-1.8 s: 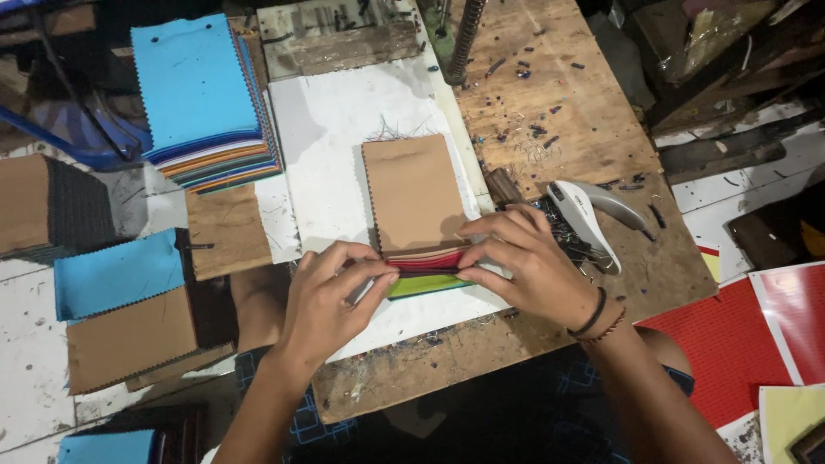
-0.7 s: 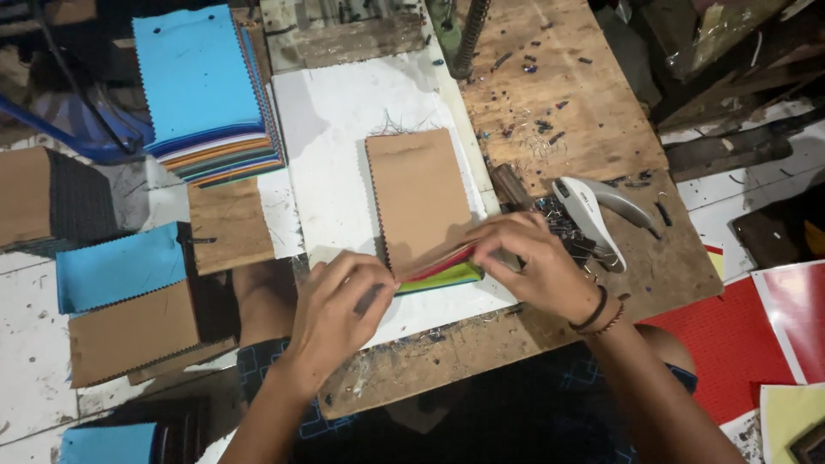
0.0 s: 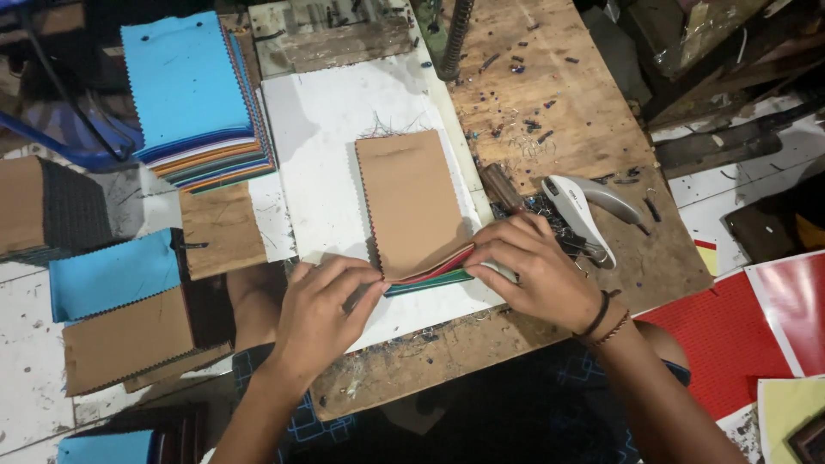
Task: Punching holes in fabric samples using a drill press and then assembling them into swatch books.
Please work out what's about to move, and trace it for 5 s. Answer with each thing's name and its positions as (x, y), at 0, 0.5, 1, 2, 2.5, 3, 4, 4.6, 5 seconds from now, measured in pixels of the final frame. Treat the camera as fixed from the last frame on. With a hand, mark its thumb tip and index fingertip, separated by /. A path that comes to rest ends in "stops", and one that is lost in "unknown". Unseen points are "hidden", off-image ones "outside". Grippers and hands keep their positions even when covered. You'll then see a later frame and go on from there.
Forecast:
tan-topped fabric swatch stack: (412, 208) (410, 207) (410, 211) (411, 214) (401, 224) (401, 224) (411, 217) (411, 215) (407, 210)
left hand: (384, 287)/(382, 280) (380, 281)/(376, 269) (384, 282)/(362, 254) (403, 262)/(372, 217) (352, 289)/(353, 249) (391, 320)/(394, 274) (407, 317)/(402, 276) (404, 306)/(397, 268) (468, 311)/(443, 234)
right hand: (472, 276)/(467, 265) (474, 262)/(470, 254) (466, 285)/(455, 266) (484, 286)/(463, 252) (454, 271)/(482, 201) (481, 271)/(466, 241) (478, 287)/(469, 268) (482, 283)/(473, 262) (479, 280)/(470, 262)

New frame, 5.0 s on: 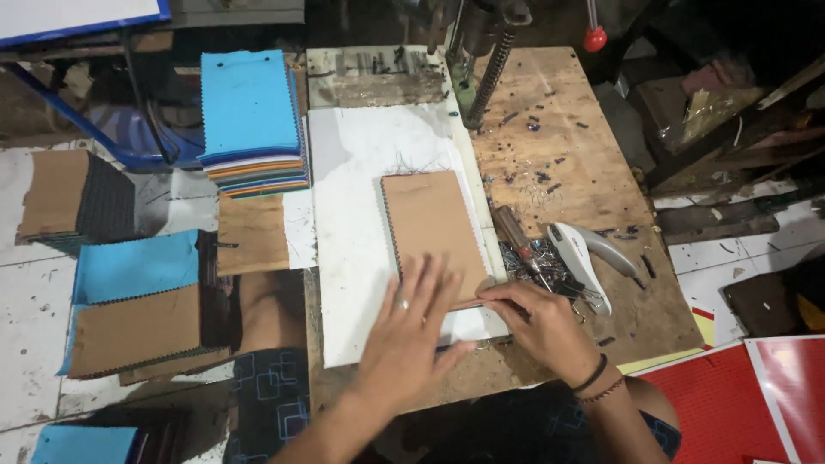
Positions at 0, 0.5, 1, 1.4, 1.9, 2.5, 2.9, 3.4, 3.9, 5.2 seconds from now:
tan-topped fabric swatch stack: (431, 237) (433, 239) (434, 237) (429, 237) (422, 260) (419, 259) (416, 256) (413, 256) (421, 275) (409, 265)
gray and white stapler: (588, 260) (588, 260) (588, 260) (588, 260) (588, 260) (588, 260) (578, 257) (550, 220) (399, 233) (388, 245)
left hand: (476, 336)/(462, 262) (474, 344)/(454, 277) (476, 346)/(456, 279) (476, 349)/(456, 280) (439, 337)/(422, 280) (430, 337)/(418, 285) (432, 345)/(412, 277) (355, 217)/(356, 191) (367, 232)/(362, 223) (361, 232)/(364, 235)
right hand: (488, 310)/(481, 293) (466, 188)/(456, 186) (453, 180)/(457, 191) (450, 176)/(448, 182) (446, 181)/(449, 188) (489, 196)/(489, 181) (590, 251)/(594, 239) (553, 223)/(550, 197) (398, 240)/(392, 222) (392, 262)/(379, 228)

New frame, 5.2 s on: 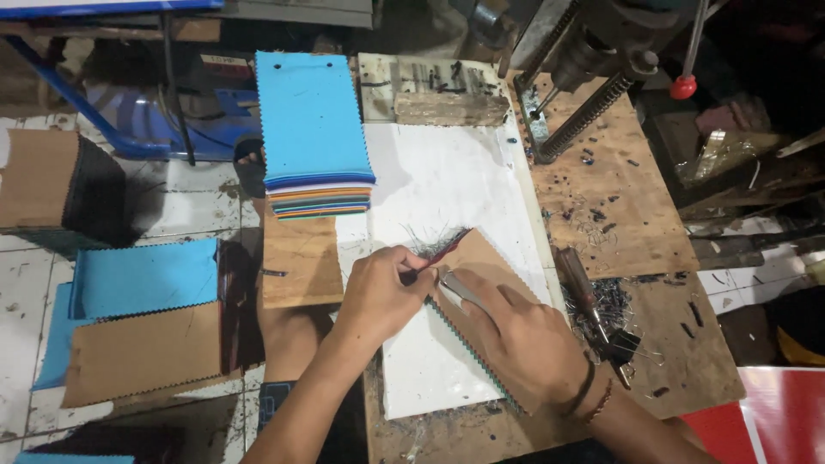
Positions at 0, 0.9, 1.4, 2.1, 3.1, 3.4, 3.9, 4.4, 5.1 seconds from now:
tan-topped fabric swatch stack: (487, 316) (482, 307) (477, 304) (462, 287) (473, 272) (486, 262) (487, 222) stops
gray and white stapler: (469, 294) (473, 297) (476, 288) (647, 299) (644, 316) (644, 316) hidden hidden hidden
left hand: (430, 272)/(428, 273) (432, 271)/(430, 274) (426, 270)/(426, 274) (435, 230)/(432, 215) (452, 380)/(479, 353) (462, 376)/(473, 352) (151, 405)/(160, 382) (155, 328)/(129, 312) (153, 323)/(124, 309)
right hand: (470, 312)/(456, 272) (463, 306)/(454, 269) (476, 306)/(462, 268) (649, 264)/(637, 250) (544, 367)/(540, 349) (533, 349)/(532, 335) (287, 361)/(277, 341) (211, 276)/(230, 266) (160, 258)/(215, 251)

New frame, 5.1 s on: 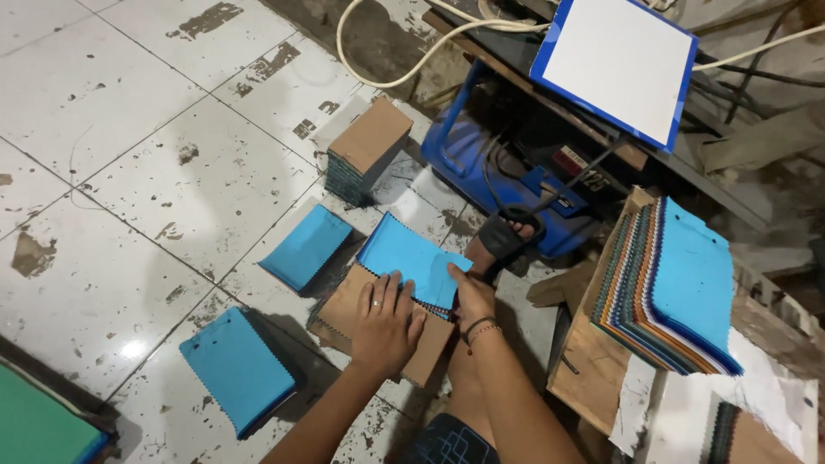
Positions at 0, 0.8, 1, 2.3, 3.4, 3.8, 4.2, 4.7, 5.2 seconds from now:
blue-topped fabric swatch stack: (412, 262) (488, 306) (543, 392) outside outside outside outside outside outside
left hand: (425, 313)/(410, 285) (480, 331)/(452, 245) (529, 414)/(500, 334) outside outside outside outside outside outside
right hand: (447, 263)/(465, 279) (535, 306)/(527, 286) (658, 434)/(610, 376) outside/(821, 454) outside/(808, 444) outside/(814, 446) outside/(823, 446) outside outside

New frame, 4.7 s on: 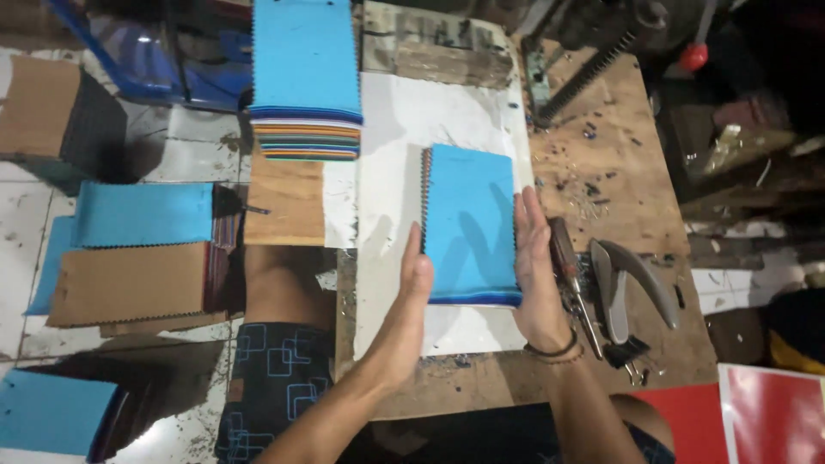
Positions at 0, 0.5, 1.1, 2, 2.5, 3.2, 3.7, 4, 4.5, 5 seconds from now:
blue-topped fabric swatch stack: (470, 224) (484, 227) (489, 223) (482, 219) (483, 216) (485, 212) (486, 210) stops
left hand: (421, 261)/(416, 226) (449, 318)/(457, 283) (443, 320)/(421, 271) (429, 312)/(431, 293) (430, 287)/(426, 286) (434, 290)/(432, 280) (441, 302)/(442, 294) (435, 302)/(433, 294) (440, 282)/(438, 269) (452, 266)/(416, 234)
right hand: (546, 227)/(529, 190) (515, 321)/(512, 287) (542, 314)/(551, 277) (477, 296)/(478, 266) (484, 283)/(484, 261) (491, 269)/(494, 250) (491, 271)/(494, 251) (491, 270)/(493, 250) (501, 259)/(499, 241) (502, 259)/(501, 240)

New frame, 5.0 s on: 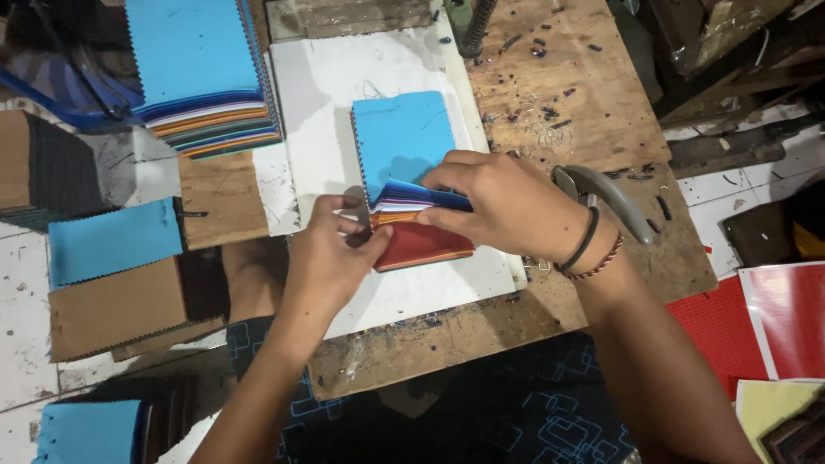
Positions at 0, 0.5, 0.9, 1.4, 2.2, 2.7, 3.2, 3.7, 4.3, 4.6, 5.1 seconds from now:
blue-topped fabric swatch stack: (406, 157) (406, 157) (405, 158) (406, 158) (407, 159) (408, 170) (408, 177) (414, 177) stops
left hand: (386, 230)/(349, 205) (379, 254)/(366, 240) (377, 264)/(380, 253) (379, 271)/(383, 261) (385, 266)/(382, 262) (383, 284)/(381, 267) (389, 286)/(362, 240) (386, 265)/(336, 205) (360, 246)/(359, 208) (297, 139)/(305, 126) (314, 106)/(328, 106)
right hand: (426, 212)/(426, 192) (426, 214)/(429, 193) (423, 216)/(428, 194) (424, 215)/(430, 193) (420, 219)/(428, 196) (418, 242)/(426, 220) (415, 260)/(418, 231) (526, 188)/(504, 140) (508, 195)/(475, 161) (475, 110)/(466, 95) (417, 115)/(431, 80)

